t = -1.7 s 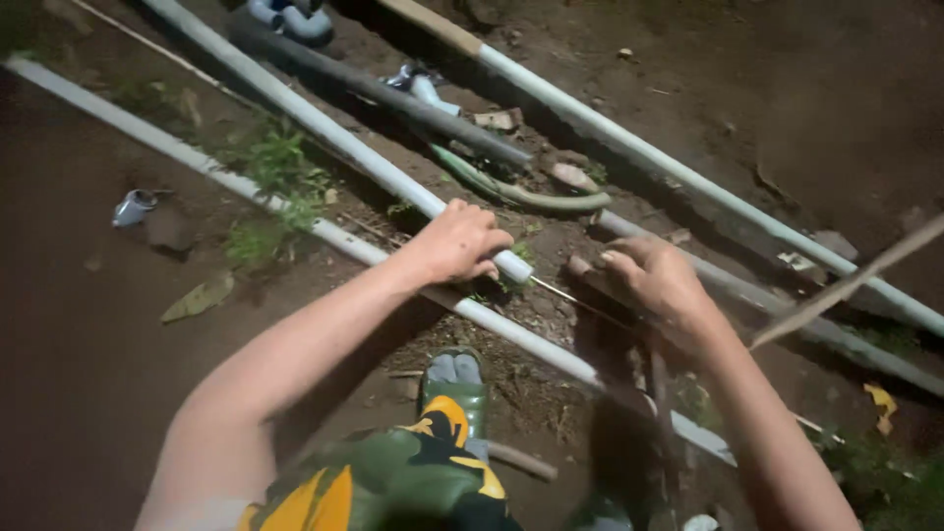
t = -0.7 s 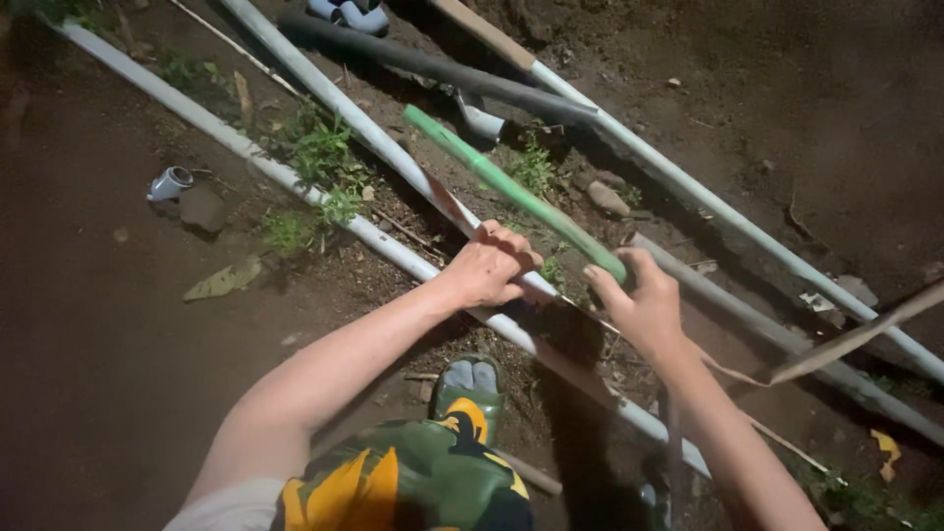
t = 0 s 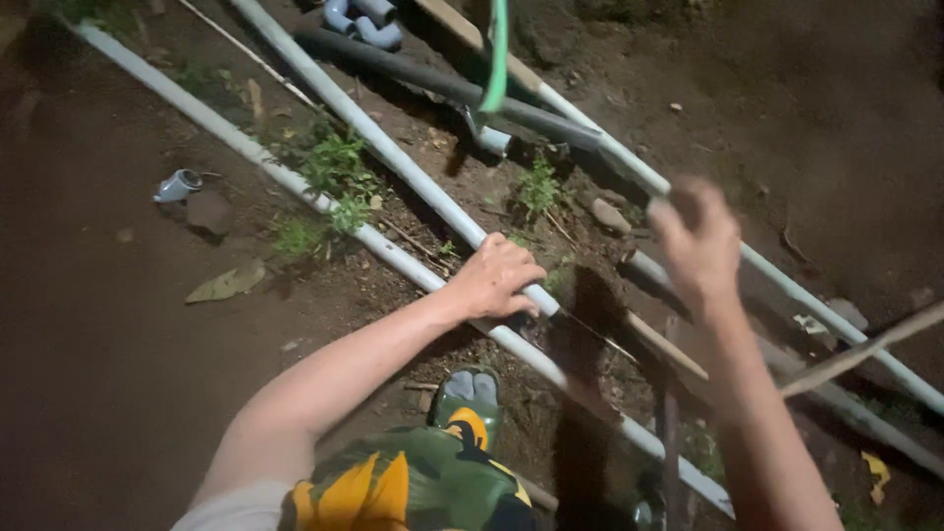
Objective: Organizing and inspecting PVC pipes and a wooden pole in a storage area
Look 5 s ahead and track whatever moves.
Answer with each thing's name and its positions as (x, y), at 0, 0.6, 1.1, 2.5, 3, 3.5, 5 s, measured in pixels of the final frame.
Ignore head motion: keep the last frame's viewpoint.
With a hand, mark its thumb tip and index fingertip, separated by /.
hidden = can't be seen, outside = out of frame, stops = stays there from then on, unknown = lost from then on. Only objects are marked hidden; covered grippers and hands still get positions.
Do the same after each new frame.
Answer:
gray PVC pipe with elbow end: (381, 145) (329, 126) (378, 125) stops
flat wooden pole: (475, 38) (475, 38) (443, 74) (413, 159) (494, 169) (567, 248) (637, 300)
pale blue PVC pipe: (752, 258) (693, 220) (697, 262) (707, 241) (717, 252) stops
left hand: (537, 315)/(540, 276) (533, 317)/(537, 277) (478, 158)/(503, 155) (463, 106)/(471, 107) (648, 427)/(606, 419) (531, 165)/(537, 162) (290, 76)/(316, 93)
right hand: (654, 208)/(676, 184) (685, 229)/(697, 218) (705, 294)/(733, 290) (734, 247)/(738, 240) (616, 348)/(610, 312) (769, 490)/(749, 466) (727, 409)/(729, 365)

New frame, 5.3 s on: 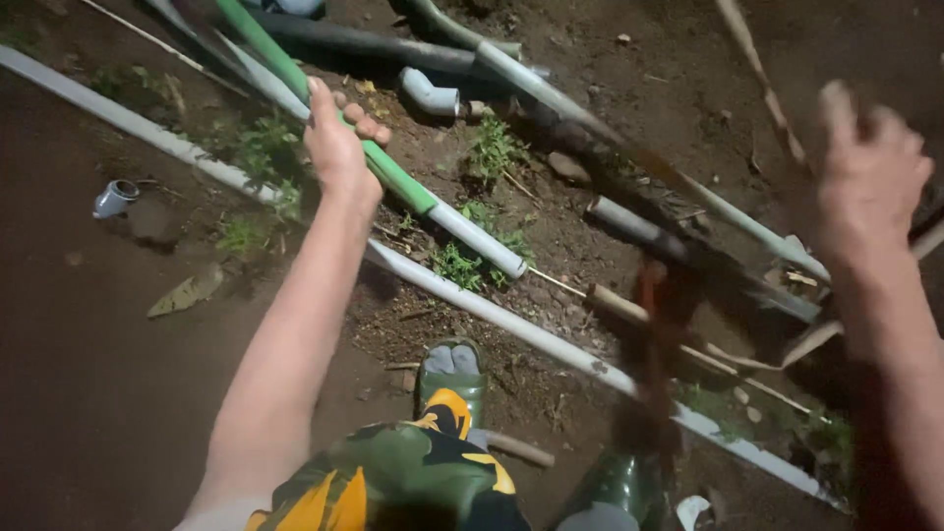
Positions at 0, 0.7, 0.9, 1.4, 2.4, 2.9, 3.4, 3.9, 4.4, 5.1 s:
gray PVC pipe with elbow end: (457, 227) (326, 130) (298, 101) (368, 3) (351, 28) (340, 36) (332, 40) (325, 38) (298, 24) (275, 63)
long green hose: (336, 115) (556, 128) (683, 136) (893, 77) (813, 286) (820, 305) (810, 299) (803, 308) (793, 304) (674, 297)
left hand: (315, 82)/(342, 100) (485, 274)/(500, 241) (482, 245)/(491, 243) (572, 119)/(577, 110) (563, 163)/(579, 138) (546, 167)/(560, 160) (562, 173)/(563, 164) (541, 170)/(559, 161) (521, 173)/(538, 153) (544, 251)/(549, 236)
right hand: (793, 139)/(851, 126) (617, 254)/(619, 210) (793, 288)/(802, 233) (924, 271)/outside (855, 356)/(873, 306) (860, 375)/(877, 325) (866, 373)/(895, 352) (847, 368)/(845, 326) (781, 334)/(794, 292) (704, 362)/(703, 315)

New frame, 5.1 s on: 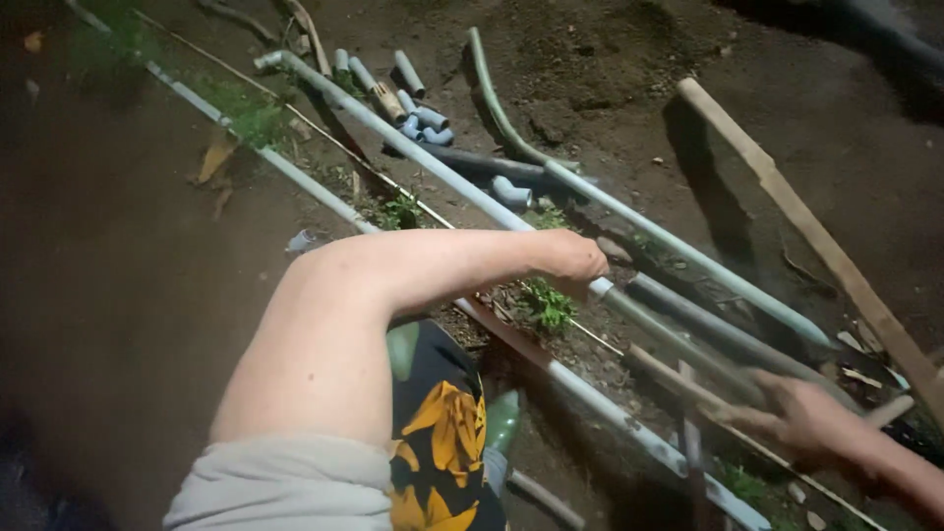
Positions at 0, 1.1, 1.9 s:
gray PVC pipe with elbow end: (420, 155) (404, 66) (310, 75)
long green hose: (701, 354) (605, 241) (581, 225)
left hand: (581, 294)/(586, 284) (539, 175)/(542, 172) (488, 182)/(478, 174)
right hand: (729, 415)/(733, 377) (692, 315)/(690, 304) (655, 277)/(666, 274)

